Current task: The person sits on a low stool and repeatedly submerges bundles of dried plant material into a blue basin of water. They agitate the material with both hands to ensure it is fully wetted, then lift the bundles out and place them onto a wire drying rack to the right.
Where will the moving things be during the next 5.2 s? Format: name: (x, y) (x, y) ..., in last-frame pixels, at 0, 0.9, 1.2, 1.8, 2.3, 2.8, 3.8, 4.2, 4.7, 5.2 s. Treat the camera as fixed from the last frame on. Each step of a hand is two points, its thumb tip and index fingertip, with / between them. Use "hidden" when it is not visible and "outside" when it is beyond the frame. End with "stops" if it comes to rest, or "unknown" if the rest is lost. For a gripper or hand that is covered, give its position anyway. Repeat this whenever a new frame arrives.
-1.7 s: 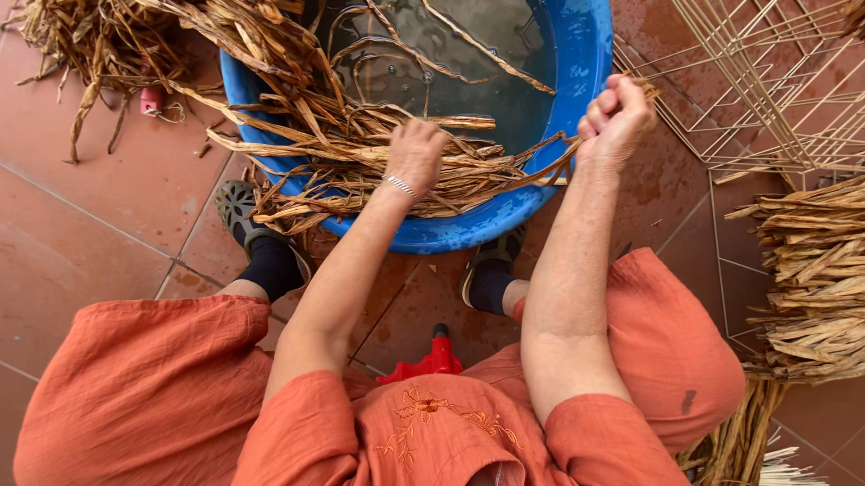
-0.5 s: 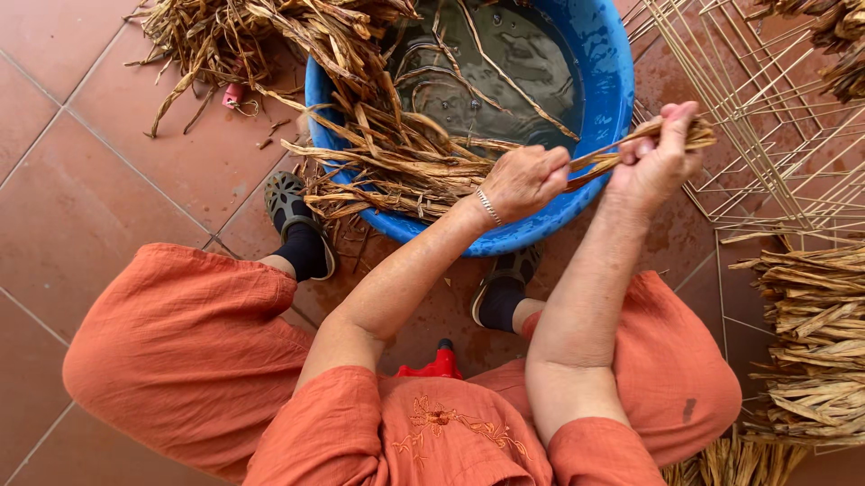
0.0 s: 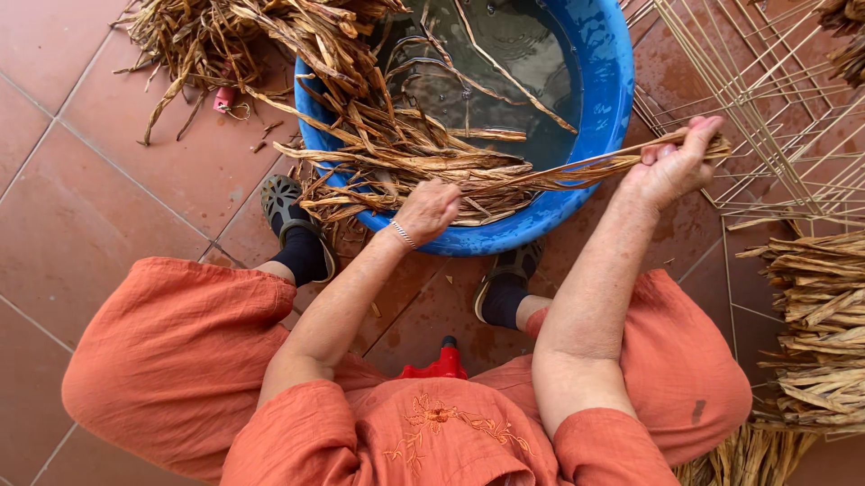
bundle of wet brown plant stalks: (601, 165) (519, 171) (525, 151) (546, 108) (586, 74) (577, 111) (613, 158) (631, 172) (591, 163) (558, 150)
thin tan plant stalk: hidden hidden hidden hidden hidden hidden hidden hidden (479, 158) (521, 124)
left hand: (457, 200)/(452, 203) (478, 162)/(485, 146) (475, 169)/(477, 156) (525, 86)/(523, 88) (564, 90)/(562, 97) (523, 158)/(520, 165) (441, 209)/(435, 214) (448, 176)/(453, 164) (464, 155)/(464, 150) (497, 150)/(499, 156)
right hand: (725, 120)/(701, 121) (507, 126)/(516, 137) (508, 126)/(520, 125) (544, 68)/(527, 68) (632, 1)/(608, 18) (674, 5)/(647, 18) (767, 112)/(738, 106) (722, 101)/(698, 109) (596, 111)/(605, 108) (555, 104)/(543, 107)

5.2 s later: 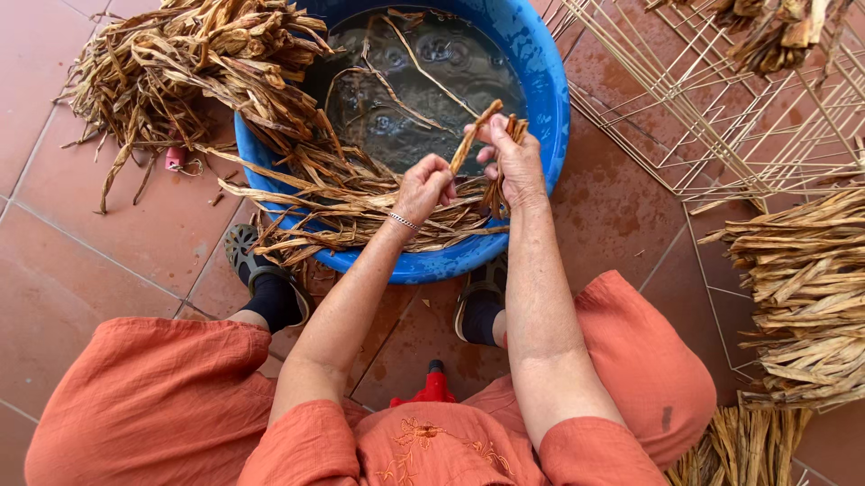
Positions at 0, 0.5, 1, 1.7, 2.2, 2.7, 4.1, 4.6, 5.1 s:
bundle of wet brown plant stalks: (506, 162) (474, 153) (491, 144) (538, 166) (566, 167) (526, 168) (435, 153) (403, 114) (459, 66)
left hand: (449, 169)/(452, 175) (459, 130)/(466, 137) (482, 155)/(479, 162) (441, 235)/(440, 238) (396, 209)/(402, 195) (407, 184)/(406, 179) (417, 184)/(417, 163) (379, 74)/(395, 68) (433, 106)/(439, 106)
right hand: (494, 119)/(484, 122) (457, 127)/(443, 128) (505, 102)/(492, 113) (621, 97)/(610, 103) (644, 90)/(619, 105) (518, 117)/(524, 127) (409, 134)/(407, 129) (360, 34)/(356, 58) outside

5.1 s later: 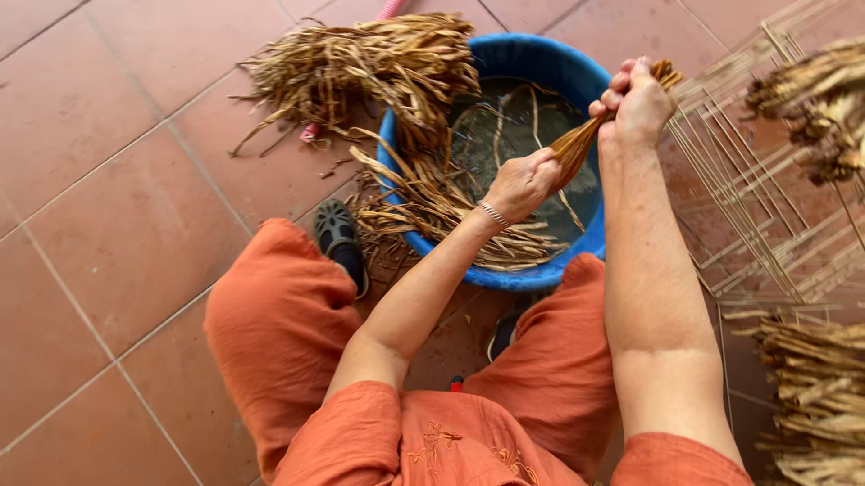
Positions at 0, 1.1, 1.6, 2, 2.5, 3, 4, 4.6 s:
bundle of wet brown plant stalks: (584, 138) (650, 173) (691, 181) (662, 189) (631, 198) (588, 179) (569, 177) (599, 147)
long tan plant stalk: hidden hidden hidden (511, 225) (500, 186) (541, 164) hidden hidden
left hand: (557, 159)/(557, 162) (478, 226)/(480, 232) (470, 208)/(466, 208) (490, 216)/(495, 209) (491, 178)/(492, 181) (505, 184)/(513, 184) (532, 176)/(544, 173) (582, 152)/(578, 155)

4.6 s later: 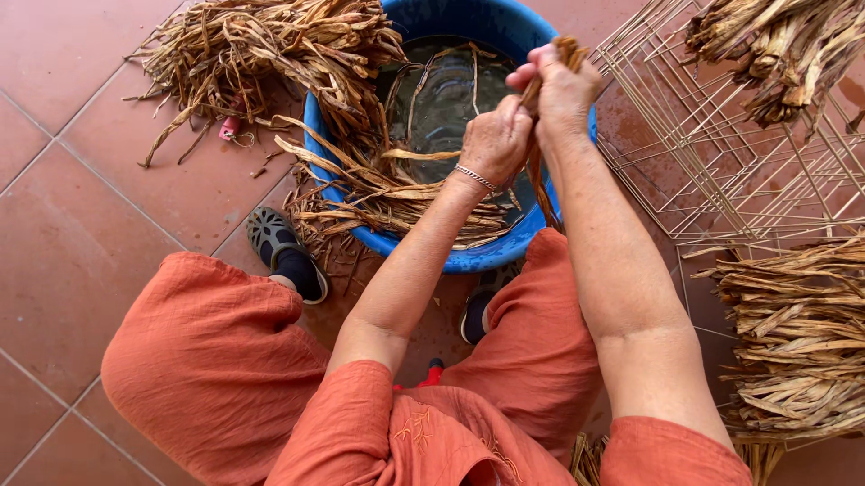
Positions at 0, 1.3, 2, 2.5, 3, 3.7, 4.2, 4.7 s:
bundle of wet brown plant stalks: (538, 101) (630, 139) (651, 160) (618, 148) (555, 130) (585, 144) (583, 150) (585, 161)
long pointed tan plant stalk: hidden (535, 199) (493, 220) (412, 128) (499, 112) (518, 182) (489, 199) (449, 183)
left hand: (521, 109)/(518, 112) (499, 224)/(498, 225) (433, 254)/(434, 263) (405, 183)/(412, 180) (462, 172)/(470, 172) (475, 220)/(473, 242) (438, 243)/(445, 256) (407, 217)/(412, 224)
right hand: (545, 46)/(536, 56) (757, 54)/(734, 54) (740, 113)/(752, 121) (649, 69)/(650, 83) (550, 64)/(538, 61) unknown

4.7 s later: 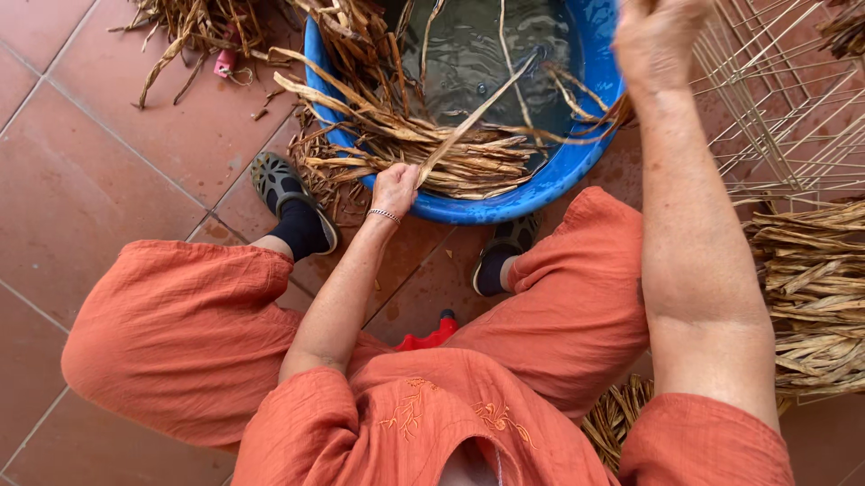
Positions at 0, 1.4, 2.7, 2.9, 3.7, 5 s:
bundle of wet brown plant stalks: (624, 94) (516, 87) (672, 67) (700, 80) (612, 111) (559, 69)
wide plant stalk with dark tip: hidden hidden hidden hidden (498, 94) (537, 72)
left hand: (420, 162)/(425, 170) (489, 76)/(498, 82) (465, 188)/(463, 194) (430, 174)/(433, 176) (488, 102)/(485, 100) (525, 87)/(528, 109)
right hand: outside (486, 34)/(475, 43) outside outside/(850, 5) (608, 35)/(601, 47) outside/(565, 2)

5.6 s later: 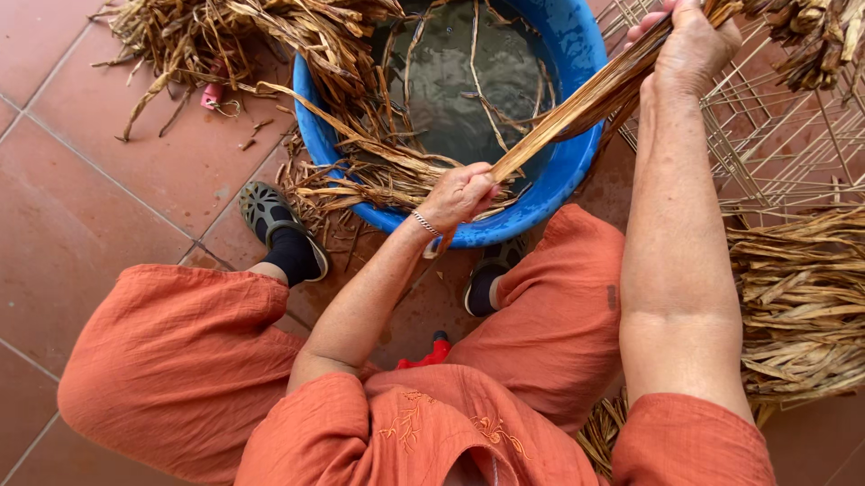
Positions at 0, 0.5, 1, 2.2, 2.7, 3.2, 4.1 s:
bundle of wet brown plant stalks: (608, 92) (637, 106) (589, 122) (571, 87) (606, 93) (615, 106) (624, 138)
wide plant stalk with dark tip: (534, 139) (526, 162) (467, 145) (523, 122) (533, 129) (526, 123) hidden
left hand: (489, 176)/(490, 196) (455, 206)/(454, 225) (455, 165)/(462, 180) (494, 161)/(498, 178) (468, 198)/(471, 217) (438, 187)/(443, 193) (460, 162)/(475, 141)
right hand: outside (736, 12)/(732, 19) (580, 59)/(576, 74) (567, 31)/(575, 26) (612, 11)/(619, 16) (618, 10)/(625, 18) (609, 101)/(615, 94)

